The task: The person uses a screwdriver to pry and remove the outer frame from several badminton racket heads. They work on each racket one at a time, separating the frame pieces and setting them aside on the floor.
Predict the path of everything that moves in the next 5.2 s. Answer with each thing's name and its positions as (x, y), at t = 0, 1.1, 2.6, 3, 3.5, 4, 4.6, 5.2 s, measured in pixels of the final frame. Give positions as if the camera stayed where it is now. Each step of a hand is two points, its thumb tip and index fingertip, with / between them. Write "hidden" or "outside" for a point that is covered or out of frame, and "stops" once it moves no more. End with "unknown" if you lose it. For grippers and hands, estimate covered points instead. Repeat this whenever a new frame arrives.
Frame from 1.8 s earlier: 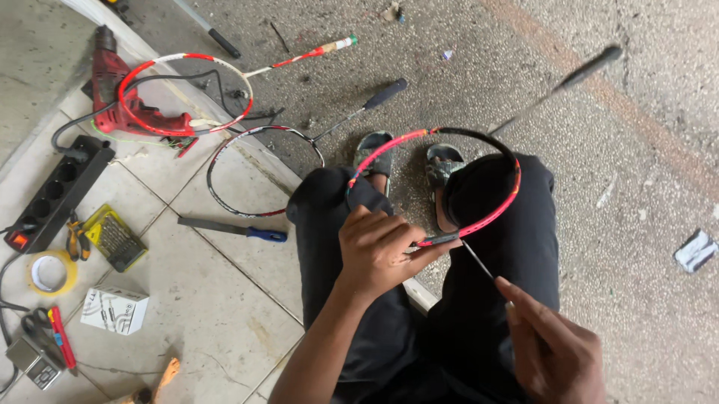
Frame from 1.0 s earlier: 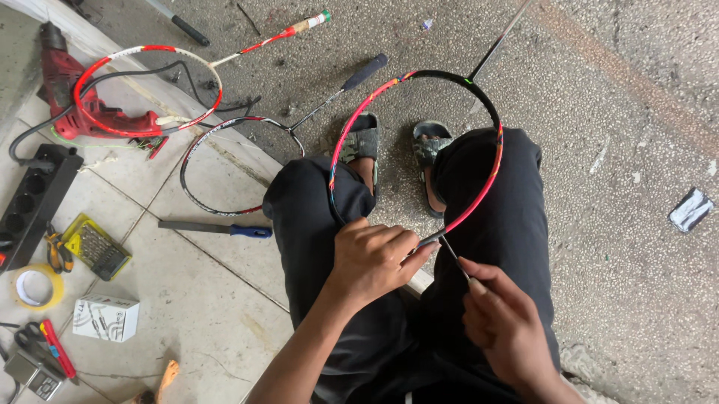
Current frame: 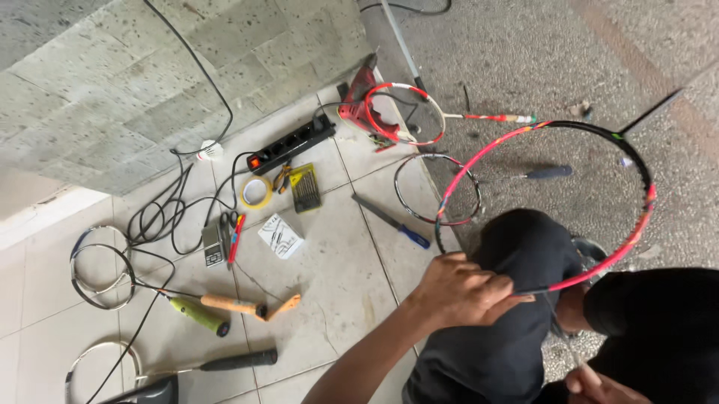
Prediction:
pink and black badminton racket: (619, 136) (489, 161) (507, 170) stops
red and white badminton racket: (443, 116) (443, 116) (656, 116) outside outside (714, 259) (714, 238) outside
thin metal screwdriver: hidden (556, 175) outside outside (705, 373) (678, 356) (654, 359) (654, 368)
left hand: (529, 292)/(491, 292) (435, 206)/(428, 202) (610, 145)/(577, 147) (677, 282)/(635, 271) (664, 304)/(610, 287) (660, 310)/(602, 294) (634, 321)/(602, 313) (628, 315)/(598, 308)

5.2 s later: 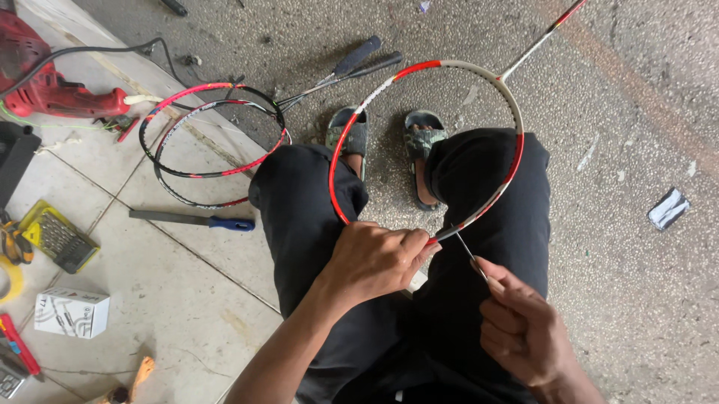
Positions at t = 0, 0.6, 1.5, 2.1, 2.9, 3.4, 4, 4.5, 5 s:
red and white badminton racket: (500, 80) (501, 77) (516, 91) (523, 96) (512, 105) (503, 93) (486, 80) (493, 79) outside
thin metal screwdriver: (477, 266) (474, 251) (477, 277) (483, 284) (496, 263) (478, 264) (465, 262) (465, 272) (472, 333)
left hand: (435, 245)/(410, 250) (435, 241)/(415, 241) (445, 247)/(413, 249) (450, 251)/(417, 254) (470, 229)/(424, 241) (459, 237)/(420, 249) (444, 241)/(413, 254) (440, 243)/(414, 250) (417, 172)/(386, 195)
right hand: (494, 286)/(474, 263) (488, 280)/(476, 259) (485, 283)/(508, 315) (481, 298)/(481, 326) (514, 309)/(506, 272) (505, 309)/(489, 274) (485, 289)/(467, 263) (471, 291)/(466, 281) (479, 342)/(471, 358)

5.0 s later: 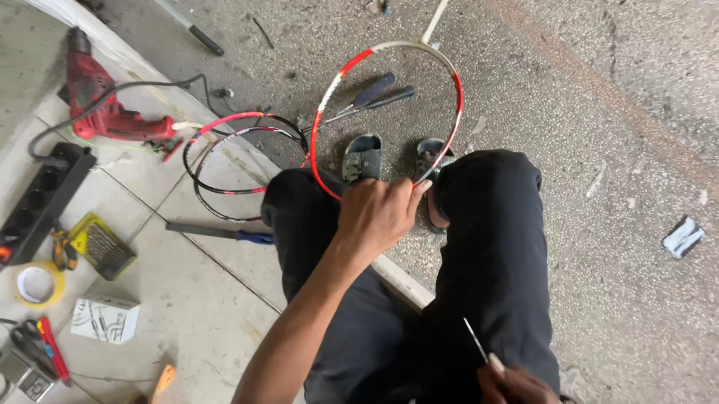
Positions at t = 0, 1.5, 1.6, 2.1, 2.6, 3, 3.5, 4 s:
red and white badminton racket: (424, 44) (481, 120) (481, 117) (473, 110) (472, 113) (474, 111) (482, 109) (492, 136)
thin metal screwdriver: (483, 352) (476, 276) (476, 278) (466, 279) (469, 284) (474, 300) (477, 305) (519, 295)
left hand: (429, 194)/(402, 215) (452, 251)/(426, 257) (452, 254)/(426, 260) (447, 253)/(423, 266) (442, 253)/(422, 266) (442, 251)/(421, 262) (443, 255)/(422, 262) (450, 235)/(411, 244)
right hand: (490, 361)/(483, 378) (497, 313)/(483, 282) (495, 314)/(482, 284) (491, 304)/(469, 279) (483, 296)/(462, 279) (472, 315)/(479, 321) (474, 325)/(476, 327) (526, 323)/(511, 323)

